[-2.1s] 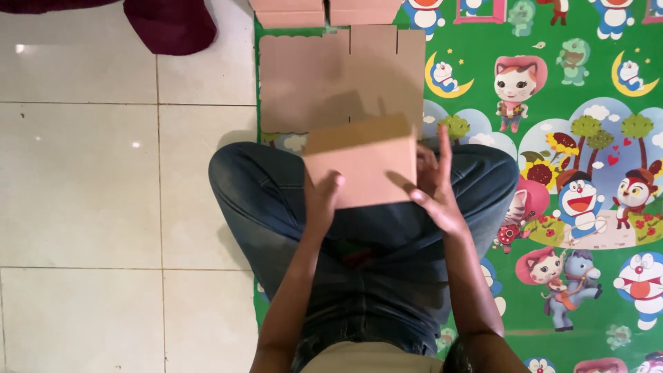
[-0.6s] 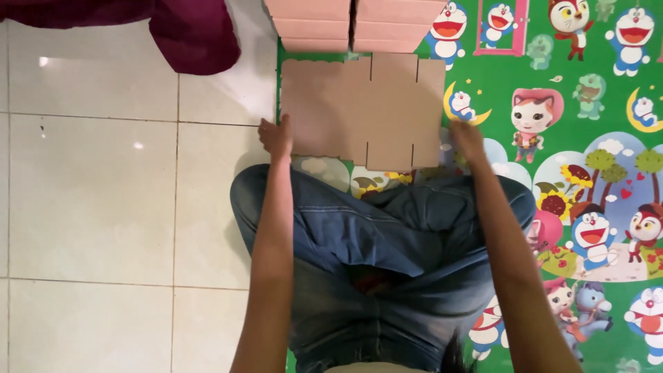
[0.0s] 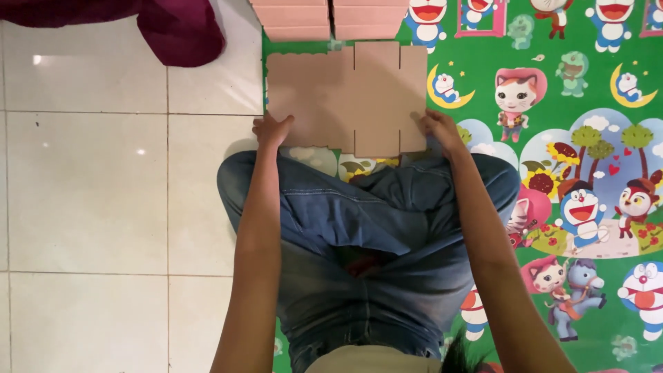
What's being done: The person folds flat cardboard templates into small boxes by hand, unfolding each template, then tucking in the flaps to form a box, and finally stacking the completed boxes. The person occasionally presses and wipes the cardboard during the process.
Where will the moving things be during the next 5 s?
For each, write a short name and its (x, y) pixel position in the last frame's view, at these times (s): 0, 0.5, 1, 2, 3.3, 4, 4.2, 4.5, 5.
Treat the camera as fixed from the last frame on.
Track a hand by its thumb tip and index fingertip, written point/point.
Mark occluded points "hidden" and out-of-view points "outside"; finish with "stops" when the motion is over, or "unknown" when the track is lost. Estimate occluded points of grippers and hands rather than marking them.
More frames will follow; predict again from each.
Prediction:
flat cardboard box template: (347, 99) (349, 102) (338, 99) (334, 101) (332, 100) (330, 104) (333, 108) (336, 104) (346, 108)
left hand: (293, 117)/(268, 113) (289, 120)/(270, 119) (292, 123)/(270, 120) (381, 145)/(377, 120) (377, 155)/(371, 122) (378, 161)/(378, 129) (379, 162)/(378, 132) (381, 158)/(378, 132) (372, 148)/(375, 128)
right hand: (422, 118)/(425, 111) (424, 120)/(429, 111) (379, 132)/(376, 116) (387, 134)/(388, 73) (387, 148)/(405, 85) (382, 72)/(435, 31) (386, 79)/(429, 49) (376, 127)/(403, 110) (413, 128)/(420, 109)

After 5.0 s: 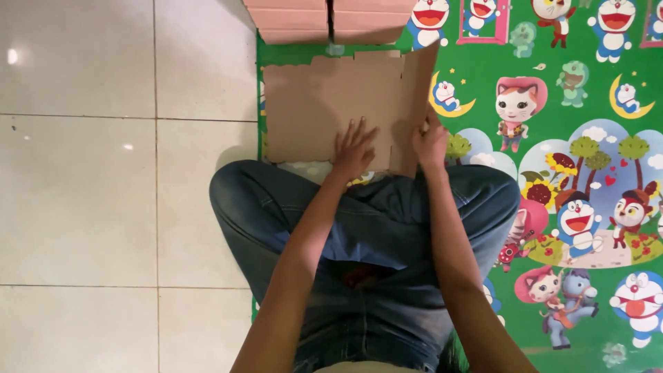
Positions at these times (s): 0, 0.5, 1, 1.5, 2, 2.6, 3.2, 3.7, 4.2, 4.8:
flat cardboard box template: (347, 109) (338, 110) (334, 107) (336, 105) (331, 108) stops
left hand: (373, 148)/(377, 127) (369, 145)/(365, 125) (353, 127)/(356, 115) (368, 141)/(359, 110) (388, 151)/(366, 118) (386, 152)/(365, 119) (387, 155)/(366, 119) (382, 145)/(365, 119) stops
right hand: (416, 128)/(423, 109) (362, 125)/(380, 96) (354, 119)/(371, 90) (367, 125)/(366, 100) (398, 156)/(386, 129) (387, 132)/(388, 103) (391, 93)/(392, 73) (387, 130)/(387, 110) (396, 163)/(396, 159) (401, 146)/(399, 133)

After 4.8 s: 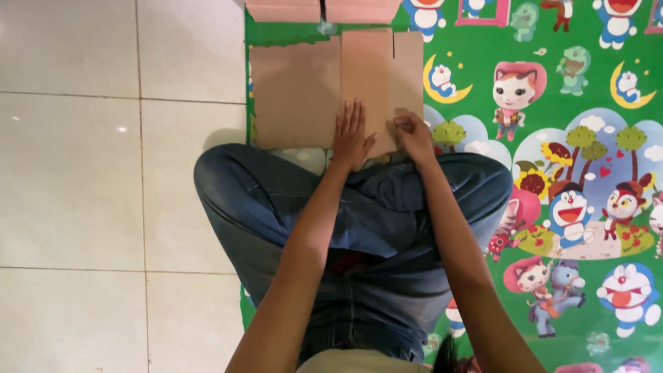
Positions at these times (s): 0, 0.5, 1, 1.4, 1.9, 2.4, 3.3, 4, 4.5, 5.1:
flat cardboard box template: (325, 92) (338, 100) (339, 101) (354, 90) (359, 92) (352, 99) (360, 96) (345, 103) stops
left hand: (378, 133)/(362, 105) (377, 124)/(371, 105) (369, 120)/(379, 98) (367, 117)/(351, 95) (369, 129)/(359, 103) (363, 128)/(350, 110) (334, 109)/(335, 95) (370, 126)/(349, 97) stops
right hand: (396, 132)/(395, 118) (388, 126)/(403, 104) (401, 102)/(396, 95) (405, 96)/(394, 96) (388, 97)/(376, 98) (382, 99)/(377, 103) (381, 101)/(379, 100) (377, 98)/(372, 105) (376, 89)/(372, 95) (378, 77)/(372, 82)

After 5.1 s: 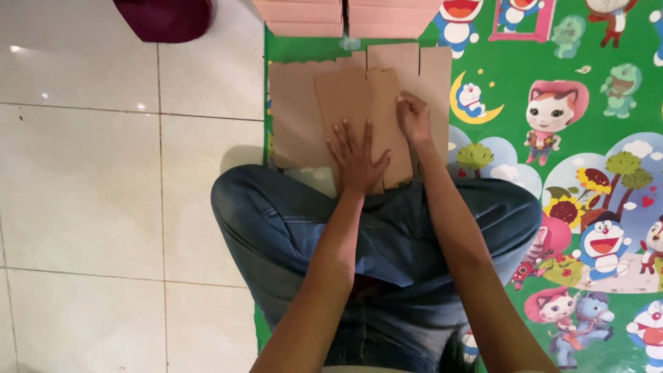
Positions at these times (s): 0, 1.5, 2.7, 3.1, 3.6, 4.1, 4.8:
flat cardboard box template: (363, 126) (368, 127) (355, 131) (393, 135) (369, 132) (375, 132) (380, 131)
left hand: (391, 153)/(371, 123) (393, 151)/(374, 121) (341, 143)/(323, 137) (387, 171)/(395, 149) (320, 132)/(293, 119) (312, 134)/(307, 119) (321, 157)/(326, 108)
right hand: (403, 100)/(396, 104) (410, 129)/(408, 142) (394, 152)/(394, 144) (404, 147)/(403, 143) (418, 141)/(431, 132) (418, 138)/(430, 130) (422, 140)/(435, 129)

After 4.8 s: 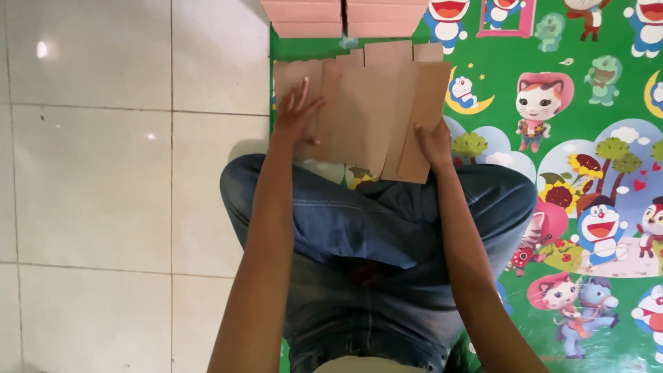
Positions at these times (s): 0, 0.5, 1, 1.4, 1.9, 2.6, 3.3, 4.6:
flat cardboard box template: (375, 119) (374, 118) (373, 118) (376, 119) (376, 115) (391, 116) (387, 113) (372, 115)
left hand: (320, 147)/(324, 99) (324, 114)/(326, 98) (308, 99)/(308, 88) (322, 100)/(331, 83) (329, 123)/(316, 98) (348, 124)/(347, 91) (399, 122)/(384, 99) (380, 140)/(358, 105)
right hand: (415, 124)/(428, 115) (414, 122)/(427, 113) (412, 120)/(424, 110) (414, 121)/(430, 110) (416, 117)/(429, 106) (413, 116)/(423, 106) (404, 121)/(414, 109) (385, 116)/(390, 91)

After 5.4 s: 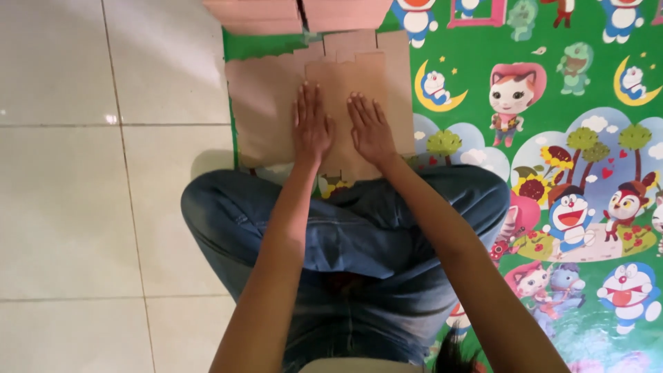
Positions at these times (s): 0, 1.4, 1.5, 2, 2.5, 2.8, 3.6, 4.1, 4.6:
flat cardboard box template: (345, 116) (341, 114) (340, 115) (344, 115) (344, 115) (341, 115) (323, 109) (322, 97) (322, 109)
left hand: (328, 117)/(317, 88) (325, 116)/(314, 85) (325, 116)/(314, 85) (327, 115)/(315, 83) (328, 118)/(317, 86) (340, 117)/(319, 94) (295, 152)/(272, 107) (258, 116)/(243, 104) (336, 139)/(333, 115)
right hand: (352, 125)/(346, 98) (356, 124)/(352, 102) (355, 126)/(351, 106) (354, 165)/(348, 148) (353, 168)/(348, 148) (350, 154)/(376, 124) (382, 164)/(382, 126) (384, 147)/(382, 131) (376, 128)/(382, 134)

